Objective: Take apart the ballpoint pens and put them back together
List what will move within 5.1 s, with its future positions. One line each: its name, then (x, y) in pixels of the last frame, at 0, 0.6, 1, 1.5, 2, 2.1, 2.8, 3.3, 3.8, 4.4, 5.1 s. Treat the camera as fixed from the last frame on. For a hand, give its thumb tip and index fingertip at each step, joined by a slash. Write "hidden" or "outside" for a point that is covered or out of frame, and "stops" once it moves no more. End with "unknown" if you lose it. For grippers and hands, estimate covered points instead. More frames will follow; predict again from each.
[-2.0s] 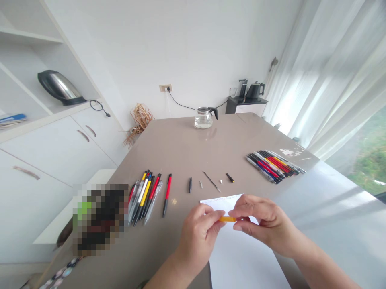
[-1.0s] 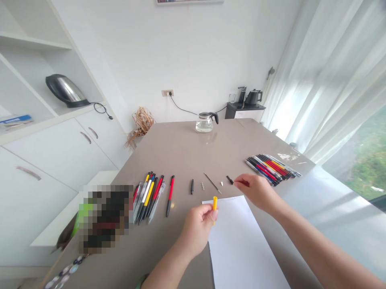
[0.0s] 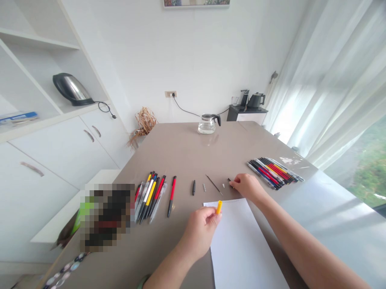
yellow pen barrel: (218, 209) (193, 193) (195, 193) (197, 195) (197, 195) (197, 195) (199, 196) (202, 194) (217, 209) (220, 212) (223, 212)
black pen clicker with clip: (230, 181) (210, 201) (207, 207) (208, 207) (207, 206) (208, 206) (208, 205) (210, 207) hidden hidden hidden
left hand: (222, 214)/(224, 219) (195, 191)/(196, 186) (195, 191)/(196, 187) (198, 193)/(198, 188) (198, 193)/(199, 189) (197, 193)/(199, 189) (200, 195)/(201, 191) (207, 199)/(210, 197) (215, 216)/(220, 213) (218, 214)/(226, 213) (221, 213)/(228, 212)
right hand: (234, 182)/(236, 186) (214, 204)/(214, 208) (212, 212)/(212, 216) (212, 212)/(212, 216) (212, 211)/(212, 216) (212, 210)/(212, 215) (213, 208)/(212, 210) (213, 209)/(212, 211) (230, 181)/(229, 185) (231, 181)/(229, 184) (240, 217)/(234, 215)

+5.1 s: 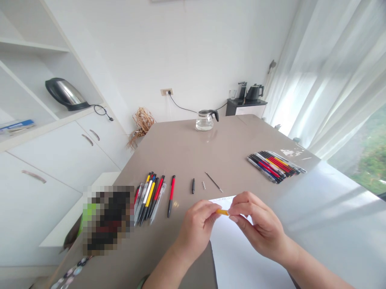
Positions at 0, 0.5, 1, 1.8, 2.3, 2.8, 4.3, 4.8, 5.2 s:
yellow pen barrel: (221, 212) (220, 211) (212, 202) (210, 203) (212, 203) (214, 204) (213, 201) (212, 198) (203, 193)
thin ink refill: (213, 182) (213, 182) (213, 182) (214, 175) (250, 155) (230, 189) hidden (220, 183) (204, 173)
left hand: (218, 213)/(226, 211) (217, 212)/(225, 210) (213, 208)/(217, 205) (211, 207)/(215, 203) (213, 208)/(217, 205) (215, 208)/(220, 206) (213, 208)/(216, 202) (213, 206)/(216, 200) (205, 200)/(206, 193)
right hand: (238, 216)/(231, 216) (236, 217)/(228, 215) (241, 193)/(238, 192) (221, 179)/(217, 178) (251, 155)/(250, 161) (234, 194)/(234, 196) unknown

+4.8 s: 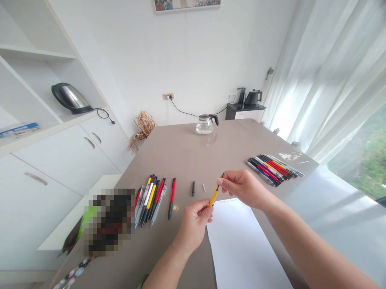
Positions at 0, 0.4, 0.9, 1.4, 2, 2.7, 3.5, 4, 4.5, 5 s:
yellow pen barrel: (212, 200) (203, 194) (204, 194) (210, 198) (212, 199) (212, 199) (212, 199) (210, 197) (201, 194) (201, 193)
thin ink refill: (219, 185) (204, 175) (207, 175) (216, 181) (218, 182) (218, 182) (218, 183) (214, 182) (203, 178) (202, 176)
small metal spring: (204, 188) (209, 182) (218, 172) (231, 157) (224, 166) (224, 167) (224, 167) (217, 172) (204, 168) (203, 167)
black pen grip tip: (194, 189) (194, 189) (194, 189) (194, 189) (194, 189) (194, 189) (194, 189) (194, 189) (194, 189) (199, 171)
left hand: (213, 207)/(215, 202) (205, 201)/(206, 195) (206, 202)/(207, 196) (212, 205)/(214, 200) (213, 206)/(215, 202) (213, 206)/(215, 201) (213, 206)/(215, 202) (211, 206)/(213, 201) (203, 202)/(204, 195) (202, 201)/(204, 194)
right hand: (220, 181)/(223, 191) (216, 183)/(217, 189) (208, 189)/(208, 188) (235, 155)/(231, 156) (228, 162)/(227, 163) (229, 161)/(226, 162) (228, 162)/(227, 162) (219, 169)/(218, 170) (206, 177)/(207, 180) (200, 178)/(204, 183)

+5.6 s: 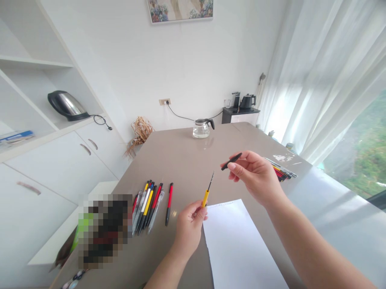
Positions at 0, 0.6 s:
right hand: (231, 164)/(233, 163) (225, 168)/(224, 166)

